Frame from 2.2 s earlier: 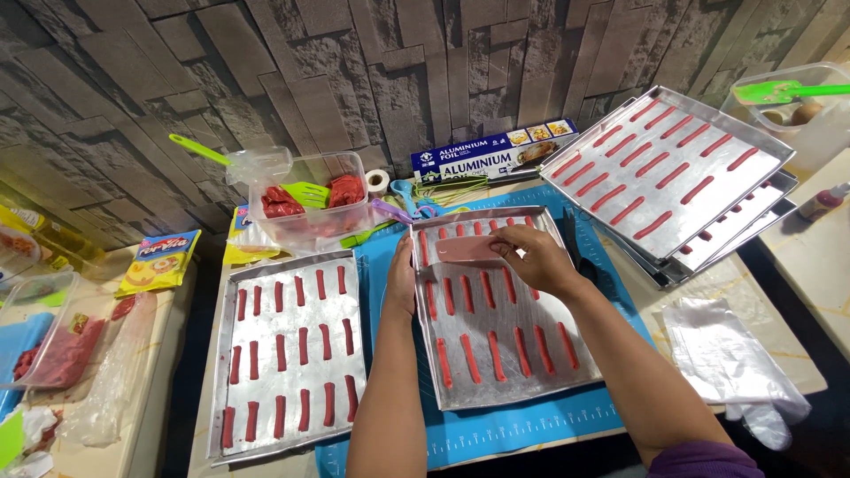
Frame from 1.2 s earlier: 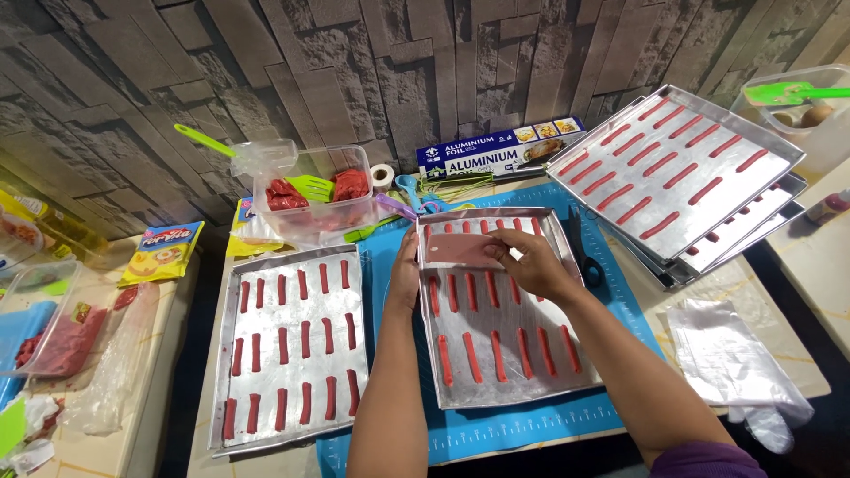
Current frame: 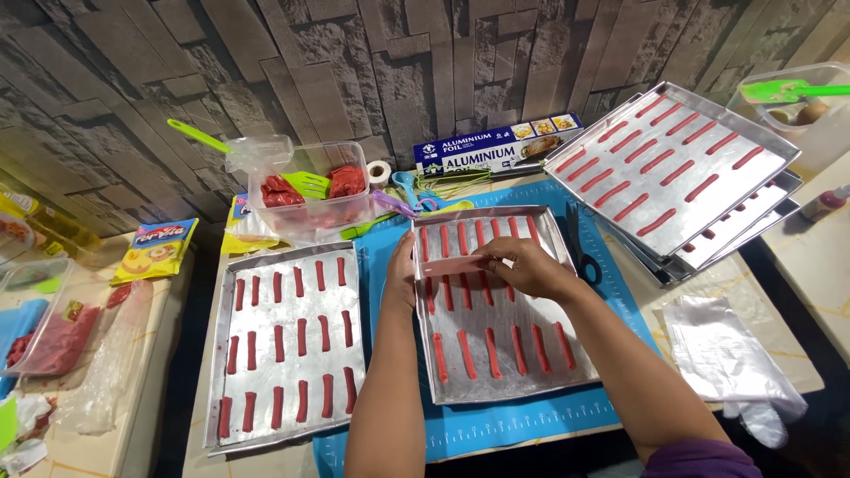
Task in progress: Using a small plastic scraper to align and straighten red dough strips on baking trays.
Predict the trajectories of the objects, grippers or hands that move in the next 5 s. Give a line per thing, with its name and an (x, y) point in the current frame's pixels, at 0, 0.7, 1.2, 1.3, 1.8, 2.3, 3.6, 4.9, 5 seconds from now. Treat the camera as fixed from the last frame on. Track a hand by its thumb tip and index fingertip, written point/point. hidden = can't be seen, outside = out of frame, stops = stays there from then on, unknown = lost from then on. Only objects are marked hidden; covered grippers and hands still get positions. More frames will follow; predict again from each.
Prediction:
pink plastic scraper: (460, 264) (490, 247) (498, 240) (499, 242) (503, 236) (509, 255) (501, 259) (484, 271) (481, 276)
metal baking tray with red dough strips: (498, 300) (488, 295) (477, 291) (477, 292) (474, 288) (471, 281) stops
left hand: (410, 238)/(415, 231) (394, 236)/(399, 228) (385, 235)/(390, 230) (386, 234)/(391, 228) (382, 232)/(386, 225) stops
right hand: (487, 265)/(473, 260) (517, 247)/(502, 236) (527, 238)/(511, 226) (530, 240)/(513, 230) (529, 232)/(515, 223) (530, 250)/(520, 242) (521, 259)/(511, 247) (500, 266)/(494, 263) (497, 271)/(489, 265)

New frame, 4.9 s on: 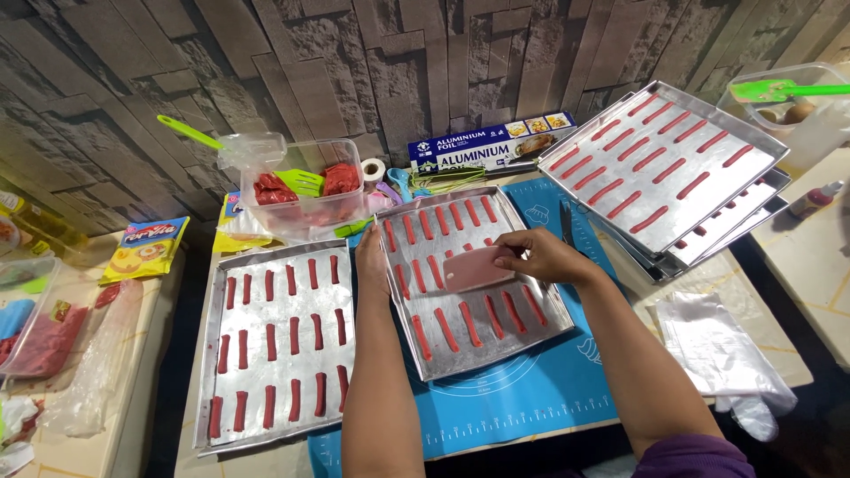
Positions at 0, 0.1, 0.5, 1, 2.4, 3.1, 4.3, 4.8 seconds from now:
pink plastic scraper: (478, 268) (475, 272) (465, 273) (453, 280) (438, 282) (456, 267) (481, 291) (501, 279)
right hand: (495, 263)/(488, 260) (491, 268)/(484, 262) (482, 270)/(473, 261) (471, 278)/(471, 277) (463, 280)/(452, 276) (478, 268)/(472, 259) (512, 290)/(488, 285) (532, 280)/(509, 271)

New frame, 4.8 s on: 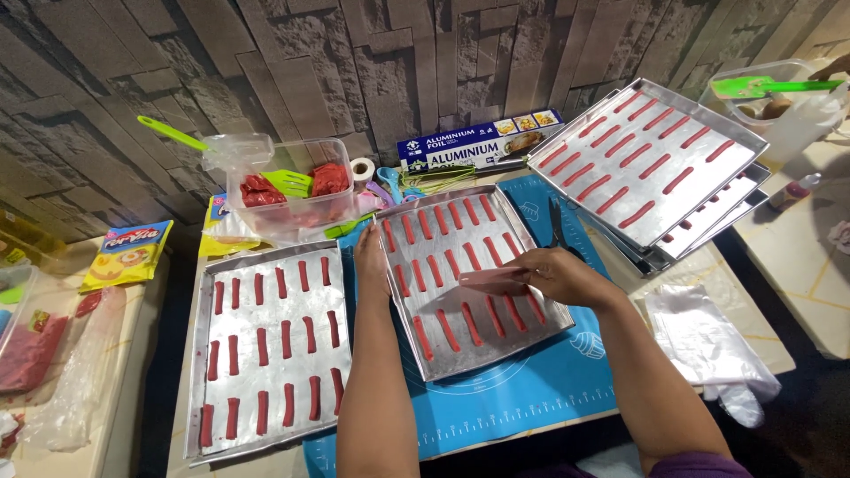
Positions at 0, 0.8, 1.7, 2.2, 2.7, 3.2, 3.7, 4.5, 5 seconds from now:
pink plastic scraper: (494, 276) (508, 280) (527, 284) (513, 290) (516, 279) (511, 283) (501, 296) (484, 308) (476, 307)
metal baking tray with red dough strips: (470, 279) (471, 277) (449, 251) (447, 248) (445, 245) (444, 246) (447, 247) stops
left hand: (384, 225)/(382, 218) (381, 225)/(380, 218) (352, 225)/(346, 216) (367, 225)/(363, 213) stops
right hand: (525, 276)/(501, 267) (538, 277)/(513, 274) (551, 272)/(530, 270) (531, 286)/(508, 282) (538, 280)/(511, 270) (536, 279)/(512, 275) (526, 291)/(495, 284) (512, 301)/(479, 291) (506, 307)/(473, 296)

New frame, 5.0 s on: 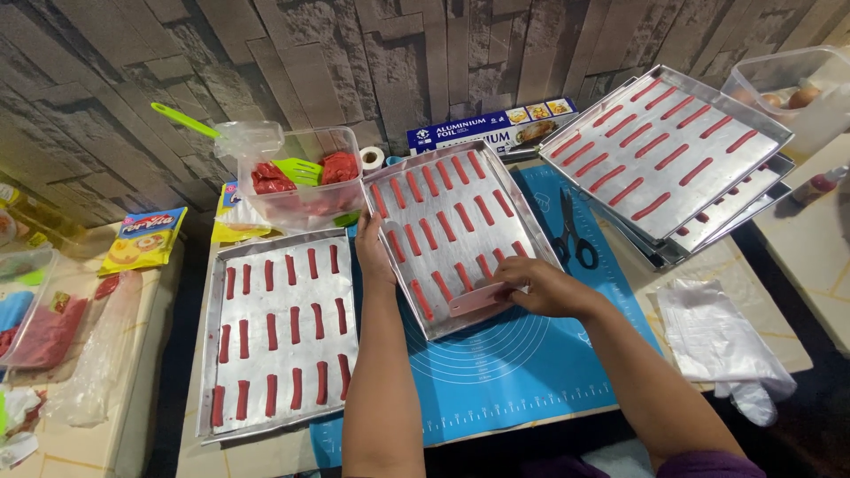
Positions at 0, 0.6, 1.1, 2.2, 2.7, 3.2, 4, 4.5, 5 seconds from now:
pink plastic scraper: (483, 297) (482, 292) (486, 293) (456, 308) (456, 310) (486, 260) (515, 247) (563, 208) (569, 204)
metal baking tray with red dough strips: (460, 236) (459, 235) (460, 236) (465, 236) (465, 235) (465, 234) (468, 239) (447, 231) (326, 292)
left hand: (376, 211)/(370, 198) (376, 212)/(371, 199) (376, 212)/(372, 198) (382, 210)/(377, 199) (383, 211)/(379, 198) (385, 212)/(381, 200) (384, 212)/(382, 200) (360, 221)/(349, 206) (219, 332)/(183, 307)
right hand: (513, 298)/(481, 287) (513, 294)/(483, 284) (516, 294)/(487, 286) (485, 310)/(462, 302) (481, 314)/(462, 308) (504, 270)/(491, 259) (547, 252)/(518, 239) (570, 205)/(575, 196) (576, 203)/(583, 200)

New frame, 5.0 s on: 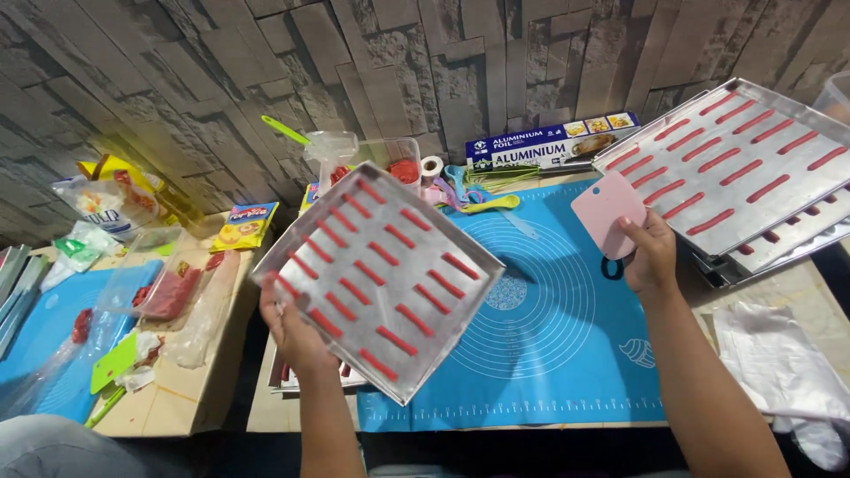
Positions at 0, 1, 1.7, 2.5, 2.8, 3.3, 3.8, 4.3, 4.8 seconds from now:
pink plastic scraper: (610, 214) (598, 218) (601, 220) (802, 230) (807, 227) (724, 208) (693, 222) (632, 229) (592, 215)
metal baking tray with red dough strips: (379, 279) (338, 297) stops
metal baking tray with red dough strips: (728, 162) (728, 162) (728, 162) (729, 169) (715, 169) (606, 160) (600, 212) (532, 230) (501, 203)
left hand: (291, 295)/(268, 272) (282, 343)/(258, 341) (459, 314)/(467, 289) (624, 188)/(613, 199) (614, 193)/(612, 197) (531, 232)/(514, 215) (506, 259)/(494, 248) (456, 235)/(467, 233) (441, 226)/(438, 219)
right hand: (616, 213)/(624, 210) (610, 222)/(615, 201) (618, 222)/(612, 204) (824, 222)/(822, 212) (821, 224)/(817, 213) (741, 197)/(725, 176) (697, 216)/(693, 190) (638, 228)/(633, 202) (606, 226)/(604, 221)

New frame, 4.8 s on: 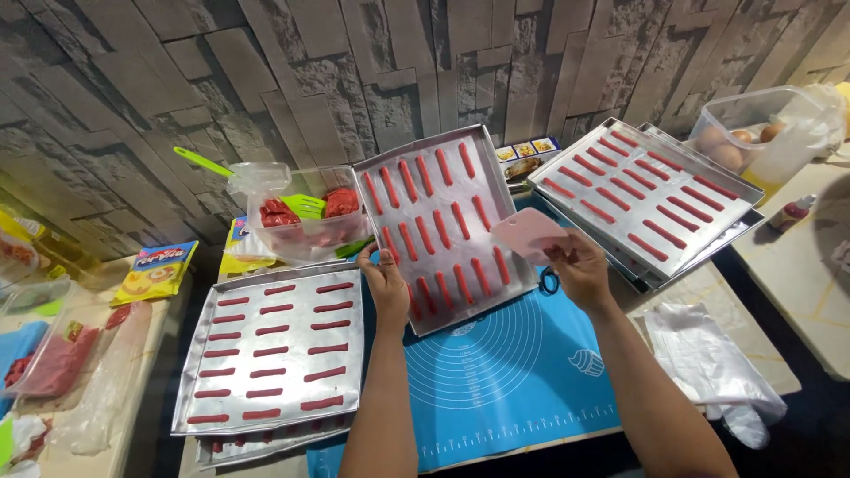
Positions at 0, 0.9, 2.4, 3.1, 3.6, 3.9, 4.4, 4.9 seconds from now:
pink plastic scraper: (530, 234) (491, 260) (480, 265) (456, 272) (451, 277) (451, 280) (442, 278) (440, 283)
left hand: (384, 255)/(380, 247) (395, 248)/(389, 230) (393, 249)/(388, 231) (397, 249)/(393, 232) stops
right hand: (543, 244)/(542, 240) (537, 259)/(503, 258) (519, 260)/(492, 260) (495, 273)/(468, 270) (483, 272)/(461, 277) (487, 274)/(461, 278) (473, 276)/(450, 276) (462, 285)/(445, 281)

